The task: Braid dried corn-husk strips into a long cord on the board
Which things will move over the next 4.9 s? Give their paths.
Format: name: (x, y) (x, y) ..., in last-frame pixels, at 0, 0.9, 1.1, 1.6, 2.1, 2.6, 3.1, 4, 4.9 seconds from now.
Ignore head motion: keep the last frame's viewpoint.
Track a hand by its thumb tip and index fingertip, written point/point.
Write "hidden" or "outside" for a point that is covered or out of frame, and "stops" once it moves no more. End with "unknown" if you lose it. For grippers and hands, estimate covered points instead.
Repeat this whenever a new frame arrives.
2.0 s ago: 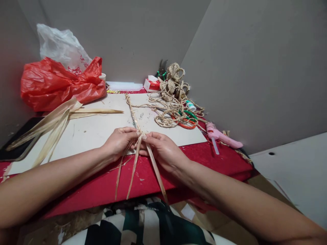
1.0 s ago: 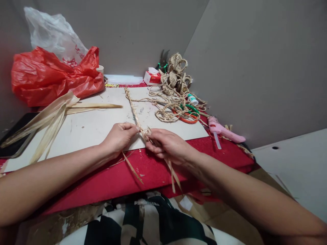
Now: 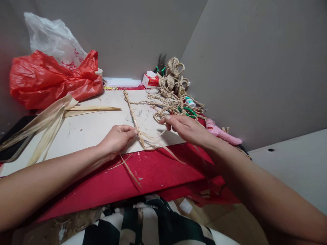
right hand: (164, 118)/(161, 127) (141, 134)/(143, 138) (143, 135)/(144, 138) (145, 131)/(145, 133) (141, 133)/(147, 140) (145, 135)/(150, 143) (138, 142)/(140, 153) (136, 131)/(140, 139) (137, 136)/(137, 139)

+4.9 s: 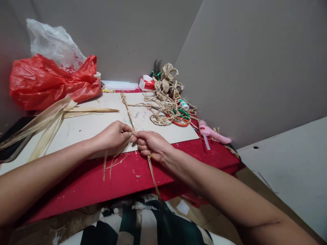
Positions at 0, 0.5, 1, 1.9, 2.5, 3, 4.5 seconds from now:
left hand: (133, 136)/(136, 141) (128, 136)/(128, 141) (129, 144)/(129, 145) (134, 131)/(136, 134) (137, 136)/(139, 143) (140, 135)/(135, 140) (142, 134)/(137, 140)
right hand: (135, 135)/(135, 139) (135, 137)/(134, 139) (134, 136)/(143, 139) (137, 136)/(139, 138) (136, 136)/(138, 143) (139, 134)/(139, 140) (137, 130)/(140, 139)

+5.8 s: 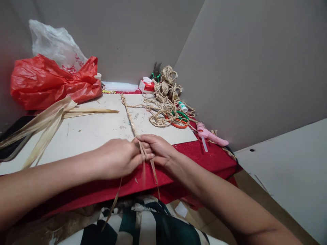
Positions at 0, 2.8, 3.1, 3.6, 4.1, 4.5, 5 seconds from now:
braided corn-husk cord: (133, 128) hidden (125, 126) (125, 122) (128, 122) stops
wide corn-husk strip: (42, 142) (140, 134) (165, 191) (146, 186) (142, 186) (140, 184) (139, 184)
right hand: (137, 139)/(136, 143) (102, 91)/(108, 92) (139, 155)/(142, 155) (136, 151)/(136, 153) (134, 155)/(136, 158) (132, 154)/(133, 157) (133, 154)/(135, 164)

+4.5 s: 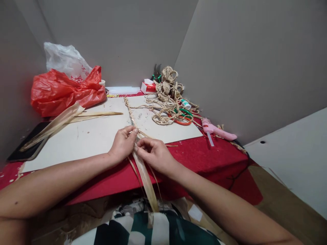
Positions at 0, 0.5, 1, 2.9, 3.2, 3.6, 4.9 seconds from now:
braided corn-husk cord: (132, 120) (131, 121) (132, 121) hidden (132, 123) (137, 124) (138, 124)
wide corn-husk strip: (146, 179) (145, 180) (150, 182) (68, 143) stops
narrow corn-husk strip: hidden hidden hidden (99, 103) (191, 146) (154, 146) (163, 152)
right hand: (137, 150)/(138, 153) (137, 150)/(140, 160) (137, 146)/(140, 151) (97, 102)/(99, 114) (165, 116)/(163, 114) (146, 133)/(149, 136) (145, 135)/(143, 141)

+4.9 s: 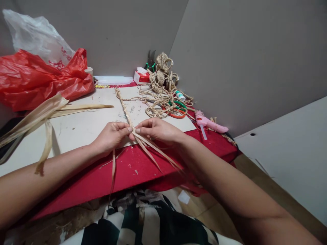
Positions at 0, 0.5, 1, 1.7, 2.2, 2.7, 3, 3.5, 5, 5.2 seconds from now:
braided corn-husk cord: (128, 119) (127, 118) (127, 118) (121, 115) (124, 114) (123, 121) (124, 122) (121, 111) (124, 119) (124, 119)
left hand: (136, 129)/(133, 138) (135, 131)/(133, 140) (135, 130)/(135, 136) (136, 128)/(133, 134) (133, 134)/(134, 132) (129, 139)/(124, 146) (125, 147)/(126, 143) (130, 129)/(132, 128) (133, 135)/(130, 144) (133, 135)/(125, 142)
right hand: (136, 131)/(134, 138) (135, 132)/(144, 136) (133, 141)/(134, 149) (132, 127)/(132, 130) (129, 131)/(135, 140) (129, 137)/(136, 142) (128, 138)/(139, 142) (132, 135)/(134, 139) (131, 141)/(132, 150) (131, 142)/(133, 150)

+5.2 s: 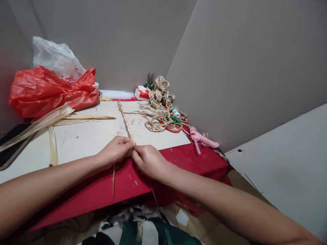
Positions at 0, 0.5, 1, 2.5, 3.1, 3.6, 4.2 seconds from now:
braided corn-husk cord: (128, 131) (129, 130) (125, 129) (133, 131) stops
left hand: (136, 146)/(128, 152) (140, 144)/(135, 152) (141, 145)/(134, 153) (142, 145)/(138, 153) (142, 145)/(134, 153) (144, 145)/(141, 155) (145, 146)/(139, 154)
right hand: (133, 152)/(135, 160) (144, 162)/(152, 170) (132, 145)/(140, 153) (138, 150)/(140, 153) (140, 149)/(141, 157) (139, 161)/(142, 170) (140, 144)/(142, 154)

